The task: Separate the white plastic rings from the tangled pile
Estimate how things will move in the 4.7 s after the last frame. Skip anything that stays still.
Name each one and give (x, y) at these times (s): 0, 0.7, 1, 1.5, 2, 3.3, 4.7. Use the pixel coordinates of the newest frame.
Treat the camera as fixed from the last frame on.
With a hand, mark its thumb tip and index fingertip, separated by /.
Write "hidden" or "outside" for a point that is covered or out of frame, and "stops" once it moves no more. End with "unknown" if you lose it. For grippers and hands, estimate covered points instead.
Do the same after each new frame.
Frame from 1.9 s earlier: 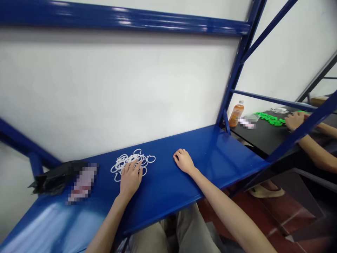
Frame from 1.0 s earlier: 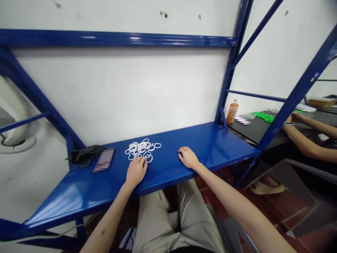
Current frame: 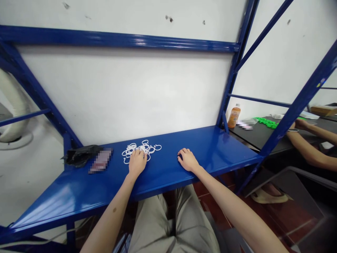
white plastic ring: hidden hidden (161, 145) (166, 150) (166, 155) (181, 147) (181, 147)
white plastic ring: (158, 148) (158, 148) (158, 148) (158, 148) (158, 148) (165, 151) (184, 145)
left hand: (147, 153)/(145, 155) (139, 146)/(139, 147) (163, 147)/(162, 147) (165, 151)/(164, 149) (166, 155)/(166, 158) (167, 154)/(168, 154) (153, 152)/(153, 152)
right hand: (179, 156)/(179, 155) (178, 153)/(178, 153) (172, 149)/(172, 151) (167, 148)/(167, 151) (168, 155)/(168, 157) (168, 151)/(169, 153) (187, 144)/(185, 143)

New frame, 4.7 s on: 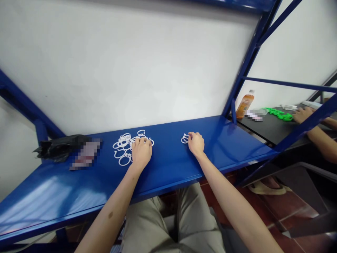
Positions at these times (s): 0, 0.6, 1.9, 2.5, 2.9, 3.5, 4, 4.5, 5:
white plastic ring: (150, 143) (167, 141) (169, 150) (185, 138) stops
white plastic ring: hidden hidden hidden (155, 144) (163, 147) (163, 147) (163, 147) (164, 150) (165, 145)
left hand: (150, 145)/(151, 145) (167, 148)/(168, 148) (167, 147)/(166, 151) (157, 146)/(156, 147) (163, 150)/(163, 152) (163, 150)/(164, 152) (163, 150)/(164, 152) (167, 152)/(162, 154) (166, 149)/(165, 141)
right hand: (191, 136)/(188, 134) (171, 144)/(170, 143) (171, 148)/(167, 147) (189, 133)/(186, 134) (190, 133)/(188, 134) (191, 134)/(188, 135) (190, 134)/(188, 135) (191, 133)/(188, 135) (169, 144)/(168, 143)

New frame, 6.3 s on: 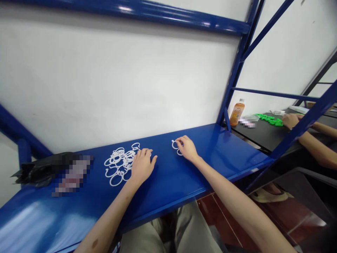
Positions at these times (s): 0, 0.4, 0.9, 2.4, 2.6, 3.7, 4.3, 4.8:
white plastic ring: hidden (152, 153) (161, 151) (161, 164) (168, 152) (178, 144) stops
white plastic ring: (136, 146) (136, 146) (136, 146) (136, 146) (136, 146) (142, 145) (157, 151) (161, 154)
left hand: (156, 156)/(154, 152) (153, 156)/(154, 157) (160, 157)/(160, 157) (159, 160)/(162, 153) (156, 157)/(156, 152) (144, 146)/(145, 144) (157, 147)/(160, 147) (160, 148)/(161, 149)
right hand: (178, 142)/(175, 142) (181, 145)/(180, 145) (173, 146)/(171, 146) (161, 160)/(159, 159) (171, 147)/(170, 148) (179, 143)/(178, 145) (181, 137)/(180, 137) (163, 151)/(162, 153)

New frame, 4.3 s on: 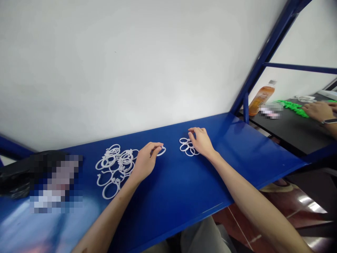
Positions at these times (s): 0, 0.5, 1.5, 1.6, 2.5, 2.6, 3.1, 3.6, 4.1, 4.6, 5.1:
white plastic ring: (160, 150) (166, 156) (167, 166) (178, 145) (185, 141) (185, 141) (185, 141) (185, 141) hidden hidden hidden
white plastic ring: hidden hidden hidden hidden hidden (144, 150) (161, 153) (160, 157) (164, 152) (171, 146) (164, 159)
white plastic ring: hidden hidden hidden hidden hidden hidden hidden hidden (153, 149) (161, 156) (156, 162)
left hand: (160, 146)/(163, 145) (164, 149)/(165, 149) (167, 155)/(163, 157) (156, 151)/(153, 151) (144, 151)/(141, 153) (146, 150)/(144, 152) (160, 160)/(161, 162) (159, 160)/(161, 153) (157, 158)/(157, 157) (162, 164)/(165, 164) (159, 155)/(160, 154)
right hand: (190, 132)/(187, 132) (169, 153)/(166, 154) (172, 162)/(173, 161) (183, 145)/(184, 146) (196, 137)/(198, 140) (197, 135)/(198, 138) (163, 161)/(158, 157) (164, 159)/(163, 160) (167, 154)/(167, 160) (173, 147)/(169, 150) (169, 161)/(161, 160)

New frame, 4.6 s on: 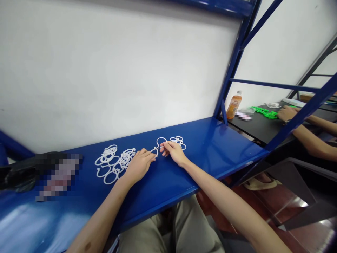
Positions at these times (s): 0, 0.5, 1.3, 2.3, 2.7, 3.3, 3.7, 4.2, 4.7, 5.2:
white plastic ring: (161, 143) (156, 152) (158, 158) (183, 144) (182, 144) hidden hidden hidden hidden hidden
white plastic ring: (153, 152) (148, 155) hidden (149, 154) (150, 155) (154, 154) (155, 158) (156, 163) (173, 139) (168, 141)
left hand: (154, 158)/(157, 159) (151, 148)/(152, 150) (154, 157)/(157, 159) (154, 157)/(151, 149) (153, 157)/(151, 149) (159, 157)/(155, 147) (154, 152)/(154, 152) (158, 159)/(157, 159) (140, 153)/(137, 149) (138, 154)/(136, 151)
right hand: (163, 142)/(160, 146) (159, 153)/(153, 153) (158, 158)/(159, 161) (185, 143)/(184, 142) (189, 142)/(186, 141) (156, 151)/(156, 151) (157, 154)/(157, 155) (158, 160)/(158, 164) (174, 137)/(172, 137) (172, 137)/(171, 139)

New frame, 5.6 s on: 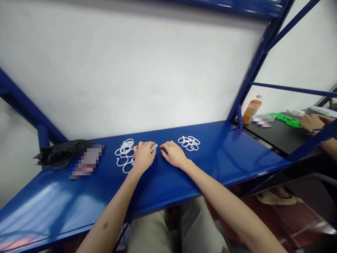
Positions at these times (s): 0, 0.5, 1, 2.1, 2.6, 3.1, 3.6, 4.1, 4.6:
white plastic ring: (154, 147) (164, 146) (166, 150) (187, 136) (184, 137) (185, 137) (185, 137) (185, 137) hidden
white plastic ring: hidden hidden hidden (158, 153) (160, 153) (164, 150) (168, 154) (169, 149) (190, 134)
left hand: (154, 148)/(155, 145) (162, 147)/(164, 145) (163, 148)/(165, 150) (158, 156)/(163, 148) (162, 156)/(165, 148) (165, 146)/(165, 145) (166, 151)/(168, 154) (164, 149)/(170, 144) (149, 152)/(153, 147)
right hand: (162, 150)/(160, 148) (165, 148)/(163, 147) (167, 149)/(167, 153) (187, 132)/(188, 134) (188, 134)/(189, 137) (168, 151)/(166, 149) (170, 153)/(169, 155) (169, 151)/(168, 147) (190, 135)/(190, 133)

